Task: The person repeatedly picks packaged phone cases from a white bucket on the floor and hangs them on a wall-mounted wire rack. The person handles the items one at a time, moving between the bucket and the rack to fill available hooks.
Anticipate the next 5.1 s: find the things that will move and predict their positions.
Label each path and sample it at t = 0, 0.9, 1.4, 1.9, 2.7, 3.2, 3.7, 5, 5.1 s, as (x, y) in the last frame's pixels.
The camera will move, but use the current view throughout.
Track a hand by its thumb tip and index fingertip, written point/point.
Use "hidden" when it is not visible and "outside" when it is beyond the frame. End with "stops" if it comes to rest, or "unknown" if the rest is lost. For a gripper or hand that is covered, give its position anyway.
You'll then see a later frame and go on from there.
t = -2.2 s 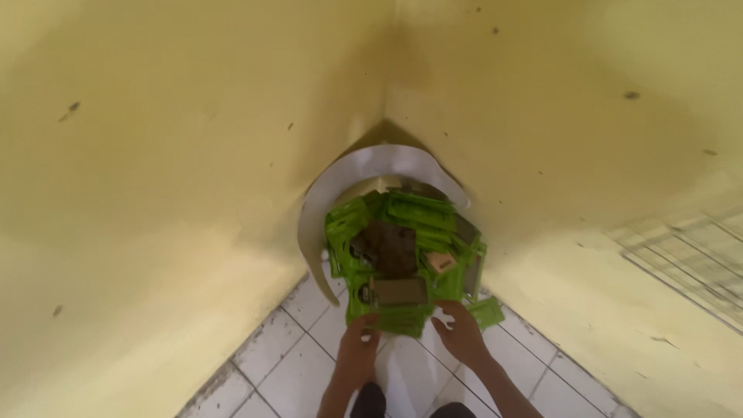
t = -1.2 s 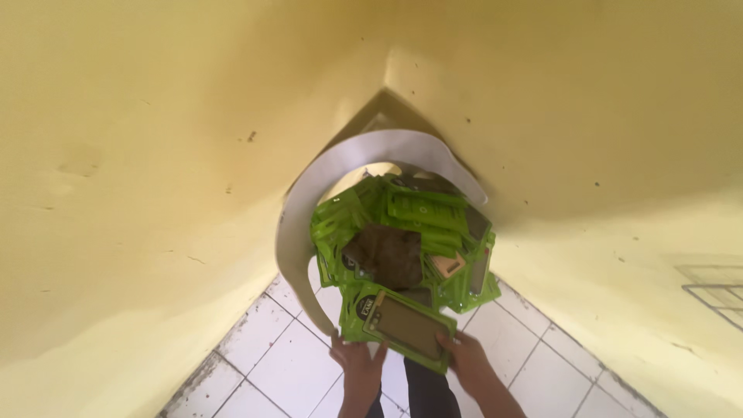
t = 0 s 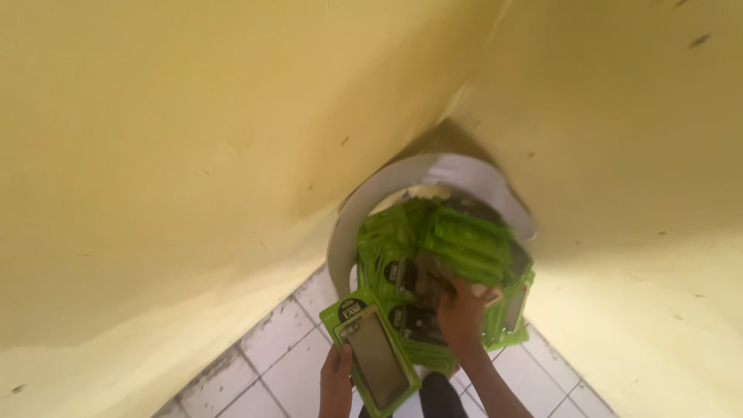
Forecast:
dark brown cloth: (443, 282) (520, 307) (511, 349) (451, 365) (546, 346) (485, 322) (461, 291) (462, 353) (470, 344)
green-packaged plain dark phone case: (371, 354) (431, 314) (386, 327) (368, 334) (414, 332) (450, 354) (433, 323) (443, 301) (444, 295)
left hand: (347, 345)/(349, 335) (391, 299)/(415, 291) (361, 314)/(372, 294) (358, 314)/(359, 297) (401, 314)/(399, 297) (438, 316)/(445, 298) (416, 288)/(452, 279) (435, 293)/(445, 267) (419, 277)/(450, 275)
right hand: (447, 294)/(450, 280) (548, 338)/(566, 266) (649, 358)/(554, 325) (490, 357)/(465, 343) (539, 349)/(562, 336) (476, 346)/(507, 306) (465, 330)/(460, 268) (458, 378)/(470, 318) (440, 389)/(457, 336)

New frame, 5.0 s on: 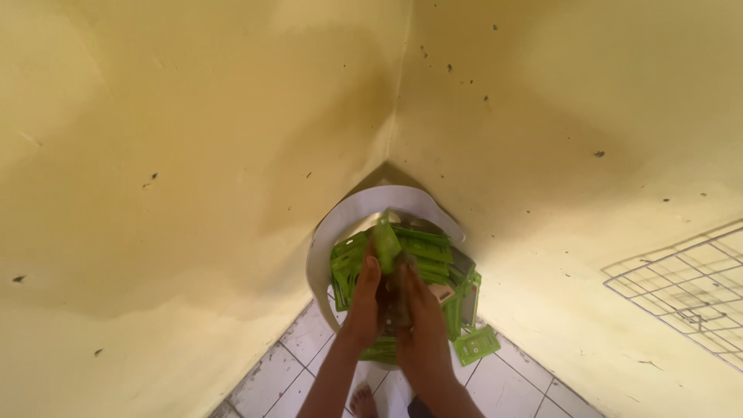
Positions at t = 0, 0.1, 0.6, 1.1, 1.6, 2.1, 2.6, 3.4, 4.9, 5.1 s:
dark brown cloth: (397, 295) (401, 286) (428, 226) (363, 286) (390, 342) (392, 274) (410, 271) stops
green-packaged plain dark phone case: (388, 267) (388, 263) (401, 303) (353, 281) (319, 291) (348, 358) (426, 334) outside outside outside
left hand: (377, 259)/(388, 244) (365, 249)/(393, 249) (374, 262)/(403, 260) (313, 233)/(342, 215) (283, 257)/(314, 250) (330, 325)/(344, 322) (416, 321)/(399, 305) outside unknown
right hand: (401, 318)/(402, 271) (390, 329)/(392, 283) (419, 270)/(418, 234) (349, 349)/(336, 305) (400, 354)/(393, 328) (393, 306)/(399, 279) (437, 340)/(436, 328) outside unknown

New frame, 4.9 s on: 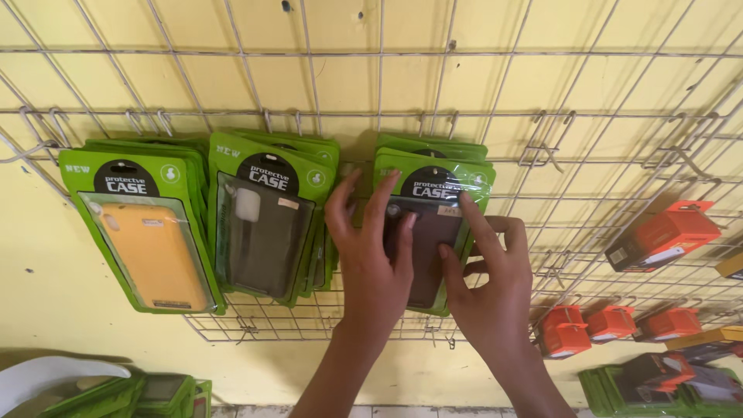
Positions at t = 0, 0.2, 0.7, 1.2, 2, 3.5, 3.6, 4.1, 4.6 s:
left hand: (408, 217)/(393, 173) (411, 229)/(395, 183) (392, 315)/(372, 274) outside outside outside outside outside outside
right hand: (445, 251)/(460, 196) (442, 262)/(463, 206) (435, 329)/(458, 282) outside outside outside outside outside outside

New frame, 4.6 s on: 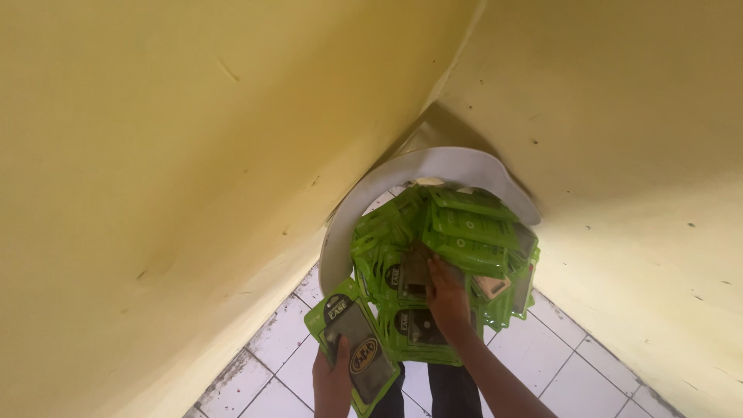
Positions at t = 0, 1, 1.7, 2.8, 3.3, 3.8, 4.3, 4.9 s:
dark brown cloth: (423, 269) (466, 249) (480, 364) (544, 289) (473, 271) (466, 359) (506, 338) (413, 281)
green-packaged Batman phone case: (354, 347) (443, 290) (435, 226) (442, 292) (435, 303) (417, 291) (420, 270) (341, 364)
left hand: (344, 341)/(343, 336) (430, 270)/(466, 253) (403, 215)/(452, 208) (423, 250)/(463, 247) (425, 243)/(481, 240) (392, 221)/(430, 210) (397, 275)/(396, 247) (329, 362)/(322, 348)
right hand: (431, 289)/(432, 264) (461, 325)/(460, 244) (500, 410)/(482, 353) (613, 294)/(571, 274) (462, 351)/(435, 297) outside/(437, 385) (483, 337)/(493, 313) (402, 310)/(409, 276)

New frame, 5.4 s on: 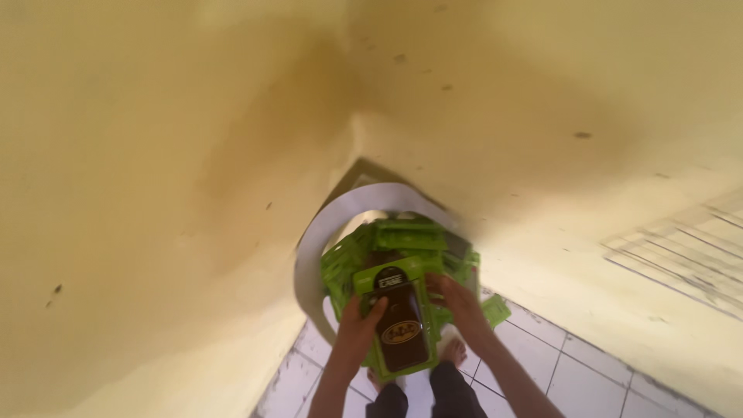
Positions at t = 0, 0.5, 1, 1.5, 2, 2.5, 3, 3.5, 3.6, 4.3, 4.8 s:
green-packaged Batman phone case: (396, 318) outside outside outside outside outside outside hidden hidden hidden hidden
green-packaged brown phone case: (409, 237) (409, 237) (409, 237) (409, 237) (409, 237) (409, 237) (409, 237) (409, 237) (409, 237) (409, 237) (383, 223)
left hand: (381, 304)/(378, 296) outside/(697, 397) outside unknown
right hand: (441, 285)/(428, 278) outside outside unknown

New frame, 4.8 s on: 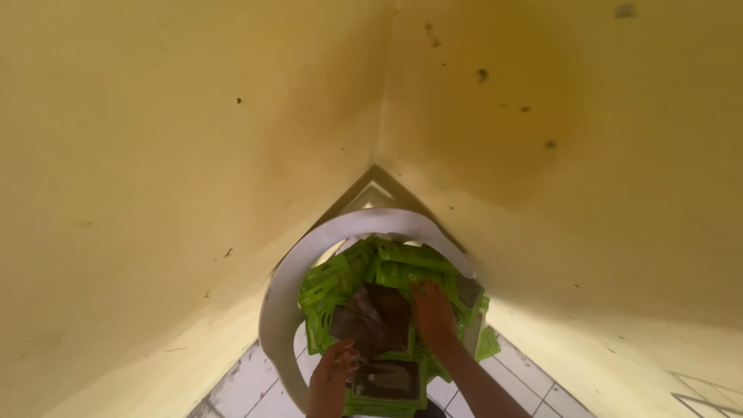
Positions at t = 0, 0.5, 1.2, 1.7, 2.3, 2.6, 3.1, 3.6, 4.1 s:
dark brown cloth: (371, 318) (371, 318) (377, 299) (393, 313) (442, 338) (464, 340) (475, 374) (458, 317) (510, 338)
green-packaged brown phone case: (414, 276) (410, 292) (317, 353) (319, 356) (431, 320) (462, 326) (447, 324) (453, 319) (453, 352)
left hand: (347, 359)/(350, 349) (353, 361)/(348, 338) (314, 362)/(304, 350) (316, 365)/(308, 351) (410, 316)/(439, 313) (427, 313)/(465, 317) (398, 295)/(438, 280) (447, 347)/(451, 311) (425, 327)/(418, 305)
right hand: (418, 312)/(414, 296) (422, 321)/(419, 305) (371, 312)/(391, 288) (396, 320)/(403, 309) (446, 387)/(491, 327) (451, 407)/(470, 336) (488, 415)/(493, 371) (483, 374)/(507, 302) (529, 332)/(491, 326)

